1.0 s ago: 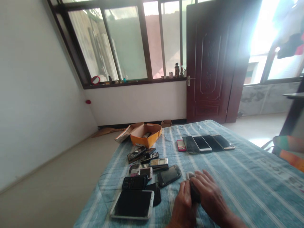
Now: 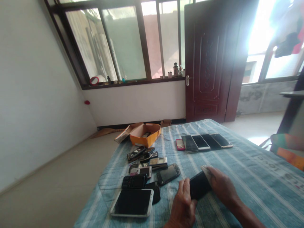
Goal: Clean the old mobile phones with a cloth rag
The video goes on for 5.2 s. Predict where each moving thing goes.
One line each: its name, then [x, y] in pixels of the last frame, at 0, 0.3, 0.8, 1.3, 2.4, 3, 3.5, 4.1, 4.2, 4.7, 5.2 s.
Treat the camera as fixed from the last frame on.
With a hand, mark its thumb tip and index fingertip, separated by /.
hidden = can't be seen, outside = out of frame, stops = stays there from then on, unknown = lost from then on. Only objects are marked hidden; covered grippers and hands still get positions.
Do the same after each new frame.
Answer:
dark smartphone: [199, 186] [200, 185] [194, 189] [198, 186] [199, 186] [199, 188] [198, 188] [194, 190] [193, 190] [191, 191] [193, 189]
small white cloth rag: [207, 173] [209, 172] [190, 173] [205, 171] [207, 173] [198, 170] [199, 170] [192, 172] [192, 173] [194, 175] [192, 178]
left hand: [190, 204]/[190, 178] [190, 204]/[190, 178] [191, 197]/[190, 178] [191, 205]/[189, 178] [191, 205]/[189, 178] [191, 204]/[191, 178] [191, 202]/[190, 178] [193, 199]/[187, 179] [193, 201]/[188, 179] [192, 200]/[189, 185] [193, 199]/[190, 188]
right hand: [214, 175]/[203, 167] [216, 174]/[206, 167] [197, 179]/[191, 180] [211, 175]/[202, 168] [213, 178]/[206, 170] [206, 177]/[198, 172] [204, 177]/[197, 173] [200, 185]/[192, 176] [200, 186]/[191, 176] [201, 190]/[190, 180] [199, 193]/[187, 183]

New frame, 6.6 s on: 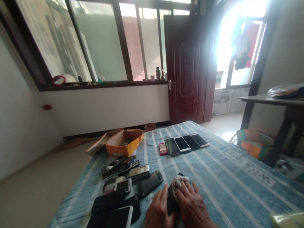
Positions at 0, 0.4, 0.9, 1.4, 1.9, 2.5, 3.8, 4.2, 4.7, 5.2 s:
dark smartphone: [173, 193] [173, 193] [178, 187] [179, 188] [178, 195] [179, 198] [179, 195] [177, 195] [179, 195] [177, 200]
small white cloth rag: [180, 182] [179, 181] [174, 186] [176, 186] [181, 179] [175, 183] [174, 184] [172, 182] [174, 182] [175, 185]
left hand: [168, 210]/[167, 186] [169, 208]/[167, 184] [173, 209]/[169, 186] [176, 209]/[171, 186] [178, 213]/[171, 187] [179, 213]/[172, 186] [181, 210]/[172, 200] [178, 207]/[173, 197] [177, 209]/[174, 187] [177, 215]/[172, 185]
right hand: [180, 198]/[173, 187] [179, 194]/[174, 187] [175, 202]/[170, 198] [179, 203]/[171, 194] [184, 189]/[178, 184] [180, 198]/[172, 193] [178, 195]/[172, 195] [177, 195]/[171, 191] [176, 195]/[172, 188] [176, 197]/[175, 195]

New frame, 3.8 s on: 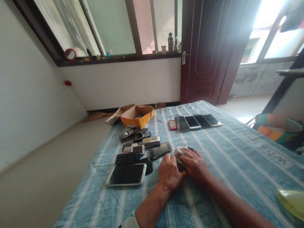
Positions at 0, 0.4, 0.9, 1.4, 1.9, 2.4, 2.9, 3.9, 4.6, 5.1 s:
small white cloth rag: [180, 152] [178, 150] [180, 150] [181, 152] [179, 153] [180, 154] [188, 147] [179, 153] [183, 151] [187, 149]
left hand: [184, 170]/[177, 163] [182, 168]/[177, 161] [181, 169]/[179, 153] [180, 173]/[178, 152] [178, 168]/[175, 152] [178, 162]/[177, 151] [179, 163]/[180, 155] stops
right hand: [183, 160]/[177, 159] [182, 160]/[176, 156] [181, 159]/[178, 154] [181, 160]/[180, 159] [182, 163]/[176, 161] [185, 160]/[178, 159] [192, 153]/[185, 151] [185, 161]/[178, 157] [188, 158]/[182, 155] [192, 154]/[186, 153]

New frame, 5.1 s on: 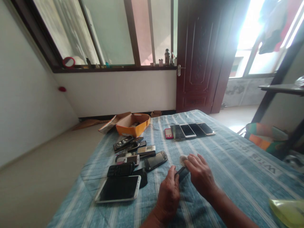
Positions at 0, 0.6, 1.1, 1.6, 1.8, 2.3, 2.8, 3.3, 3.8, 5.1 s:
dark smartphone: [182, 174] [182, 173] [183, 173] [184, 172] [185, 171] [185, 169] [183, 166] [182, 168] [182, 172] [185, 166]
small white cloth rag: [183, 160] [178, 165] [186, 159] [187, 157] [191, 155] [191, 156] [188, 156] [184, 159] [181, 162] [186, 159]
left hand: [176, 176]/[177, 166] [177, 176]/[178, 166] [177, 177]/[178, 167] [176, 176]/[177, 167] [176, 175]/[179, 168] [175, 176]/[179, 168] [174, 176]/[178, 168] [179, 175]/[181, 167] [181, 174]/[184, 165] [182, 172]/[183, 162]
right hand: [189, 164]/[183, 164] [183, 170]/[178, 173] [189, 164]/[184, 165] [193, 163]/[185, 161] [197, 160]/[189, 156] [197, 161]/[190, 154] [193, 160]/[188, 157] [190, 165]/[183, 162] [188, 167]/[181, 163] [191, 163]/[184, 157]

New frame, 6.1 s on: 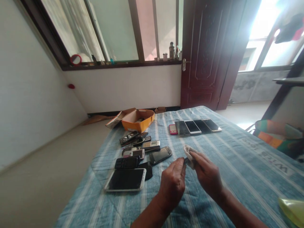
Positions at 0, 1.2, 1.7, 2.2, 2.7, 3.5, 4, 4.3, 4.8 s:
small white cloth rag: [189, 155] [191, 152] [189, 152] [186, 155] [183, 156] [182, 157] [189, 155] [183, 158] [183, 161]
left hand: [184, 167]/[187, 158] [186, 168]/[189, 160] [184, 170]/[187, 159] [185, 172]/[189, 160] [186, 169]/[189, 166] [185, 168]/[189, 170] [187, 171]/[190, 168] [186, 170]/[189, 172] [186, 171]/[189, 172]
right hand: [195, 161]/[188, 152] [196, 160]/[189, 152] [194, 161]/[188, 154] [192, 163]/[185, 157] [188, 164]/[181, 159] [189, 164]/[182, 161] [193, 160]/[188, 159] [189, 169]/[180, 162] [189, 167]/[181, 161]

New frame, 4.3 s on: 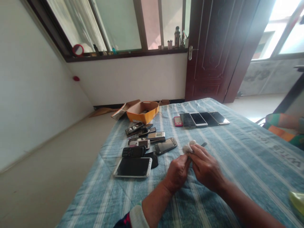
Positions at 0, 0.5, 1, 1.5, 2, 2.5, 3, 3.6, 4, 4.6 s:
small white cloth rag: [189, 148] [189, 151] [192, 150] [197, 149] [196, 151] [190, 153] [201, 146] [191, 152] [197, 146] [192, 149]
right hand: [194, 159]/[185, 152] [194, 157]/[186, 151] [199, 153]/[191, 153] [205, 152]/[197, 150] [202, 153]/[195, 155] [198, 157]/[191, 161] [206, 148]/[200, 151] [199, 156]/[191, 160] [202, 150]/[197, 152] [198, 153]/[191, 153]

